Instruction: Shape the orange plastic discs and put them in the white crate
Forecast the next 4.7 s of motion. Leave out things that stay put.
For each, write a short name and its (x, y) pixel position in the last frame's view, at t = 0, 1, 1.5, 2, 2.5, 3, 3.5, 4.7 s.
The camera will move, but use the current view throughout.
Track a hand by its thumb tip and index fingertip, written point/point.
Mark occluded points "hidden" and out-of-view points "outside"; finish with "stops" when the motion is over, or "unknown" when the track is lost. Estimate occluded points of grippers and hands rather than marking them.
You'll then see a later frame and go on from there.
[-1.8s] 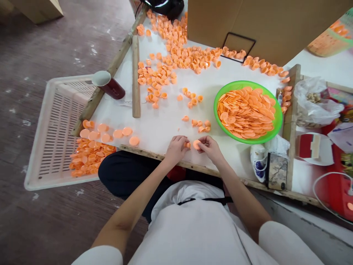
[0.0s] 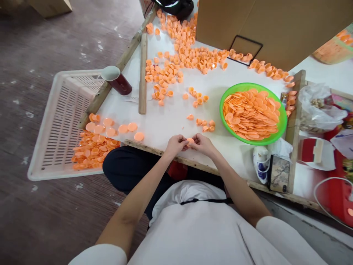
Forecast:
orange plastic disc: (190, 141) (188, 140) (181, 140) (158, 133) (129, 125) stops
bunch of small orange cups: (161, 77) (161, 77) (161, 77) (161, 77) (161, 77) (163, 78) (163, 78) (188, 106)
left hand: (190, 141)/(187, 143) (189, 140)/(187, 142) (181, 139)/(178, 140) unknown
right hand: (188, 143)/(192, 142) (191, 142)/(192, 141) (194, 144)/(195, 140) (245, 124)/(251, 111) (242, 121)/(244, 108) (240, 117)/(241, 105) (238, 117)/(238, 106) (238, 118)/(237, 106)

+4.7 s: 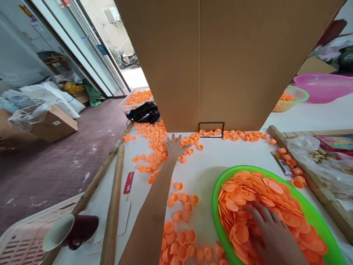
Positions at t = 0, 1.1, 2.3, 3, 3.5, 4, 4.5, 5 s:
bunch of small orange cups: (181, 236) outside (186, 263) stops
bunch of small orange cups: (179, 147) (203, 261) hidden hidden hidden hidden hidden hidden
handful of orange discs: hidden (263, 234) (302, 242) outside outside outside outside outside
left hand: (190, 145)/(180, 136) (198, 261)/(196, 233) unknown
right hand: (260, 232)/(246, 207) (272, 246)/(261, 237) outside/(311, 240) outside outside outside outside outside

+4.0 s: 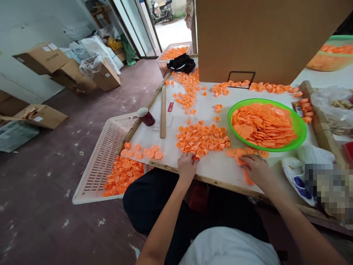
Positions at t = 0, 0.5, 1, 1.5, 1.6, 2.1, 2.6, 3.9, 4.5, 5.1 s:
orange plastic disc: hidden hidden (236, 155) (209, 165) (207, 166) (207, 166) (207, 164) (214, 164) (218, 164) (216, 162)
small orange plastic cup: hidden (198, 157) (207, 162) (205, 164) (205, 164) (204, 164) hidden hidden hidden hidden
left hand: (197, 158)/(195, 157) (200, 159)/(200, 154) (206, 164)/(210, 160) (204, 160)/(205, 162) (206, 162)/(205, 163) (205, 164)/(205, 163) (207, 163)/(204, 163) (216, 160)/(213, 160) (217, 160)/(214, 162) (220, 161)/(214, 160)
right hand: (244, 163)/(238, 159) (240, 162)/(239, 157) (237, 156)/(236, 155) (214, 160)/(213, 162) (210, 161)/(210, 163) (208, 160)/(210, 162) (206, 164)/(209, 162) (219, 161)/(221, 162) (220, 160)/(223, 161) (214, 161)/(220, 159)

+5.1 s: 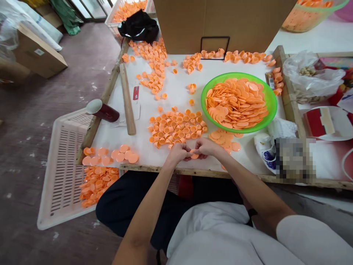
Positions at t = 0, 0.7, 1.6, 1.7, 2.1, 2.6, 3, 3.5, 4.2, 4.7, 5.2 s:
orange plastic disc: (194, 154) (189, 158) (141, 158) stops
orange plastic disc: hidden hidden (198, 155) (195, 156) (194, 160) (205, 158) (205, 154) (194, 162) (195, 167) (154, 167) (144, 166)
small orange plastic cup: hidden hidden (189, 155) (190, 155) (191, 159) (197, 164) (196, 162) (193, 164) hidden hidden hidden
left hand: (197, 155)/(191, 154) (186, 158)/(184, 157) (185, 155)/(184, 155) (188, 157)/(188, 156) (193, 161)/(193, 155) (197, 169)/(198, 160) (196, 157)/(196, 158) (194, 160)/(193, 161) (192, 164)/(191, 164) (154, 160)/(154, 154) (183, 148)/(183, 150)
right hand: (191, 155)/(196, 152) (196, 158)/(199, 154) (200, 151)/(199, 151) (195, 154)/(195, 155) (196, 157)/(198, 157) (203, 154)/(206, 154) (205, 152)/(207, 152) (194, 160)/(197, 160) (193, 168)/(196, 162) (210, 149)/(210, 143) (215, 139)/(212, 139)

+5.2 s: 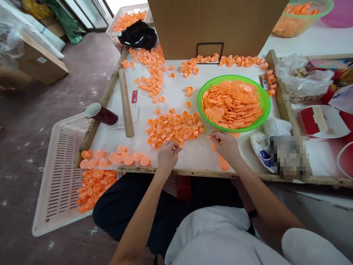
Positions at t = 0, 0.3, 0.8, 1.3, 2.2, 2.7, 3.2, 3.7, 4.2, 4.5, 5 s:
orange plastic disc: (213, 138) (197, 155) (194, 158) (194, 156) (148, 157) (146, 157) (146, 157) (146, 157) (146, 157) hidden hidden
small orange plastic cup: (179, 146) (191, 157) (192, 161) hidden hidden hidden hidden hidden hidden hidden hidden
orange plastic disc: hidden hidden hidden hidden (214, 141) (214, 144) (193, 155) (193, 157) (190, 157) (158, 157) (141, 155)
left hand: (180, 147)/(180, 149) (191, 156)/(191, 156) (192, 157)/(190, 159) (194, 158)/(190, 157) (148, 160)/(147, 153) (187, 151)/(185, 147) (189, 155)/(189, 152) (193, 156)/(189, 157) (192, 156)/(189, 158) (162, 160)/(160, 155) (165, 146)/(163, 141)
right hand: (212, 138)/(208, 137) (199, 153)/(198, 154) (196, 155)/(198, 156) (190, 156)/(196, 154) (212, 143)/(214, 138) (213, 143)/(210, 142) (195, 153)/(197, 153) (190, 156)/(195, 155) (192, 159)/(194, 156) (203, 153)/(206, 148) (217, 138)/(214, 137)

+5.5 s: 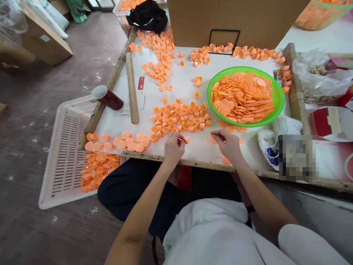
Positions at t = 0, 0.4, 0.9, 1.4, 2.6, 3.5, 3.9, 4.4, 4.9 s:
orange plastic disc: (213, 138) (201, 149) (202, 150) (204, 146) (200, 148) (201, 144) (198, 145) (198, 144) (198, 141)
small orange plastic cup: (185, 140) (197, 144) (196, 146) (198, 146) (197, 146) (194, 144) (196, 146) hidden hidden
left hand: (181, 139)/(181, 139) (197, 148)/(194, 144) (197, 151)/(199, 145) (197, 149)/(200, 145) (199, 147)/(198, 142) (196, 140)/(197, 142) (198, 145)/(197, 143) stops
right hand: (215, 136)/(211, 134) (201, 147)/(198, 143) (204, 148)/(199, 146) (205, 143)/(202, 143) (200, 144)/(199, 144) (203, 140)/(202, 140) (197, 142)/(198, 143) (197, 140)/(198, 141) (197, 145)/(197, 142)

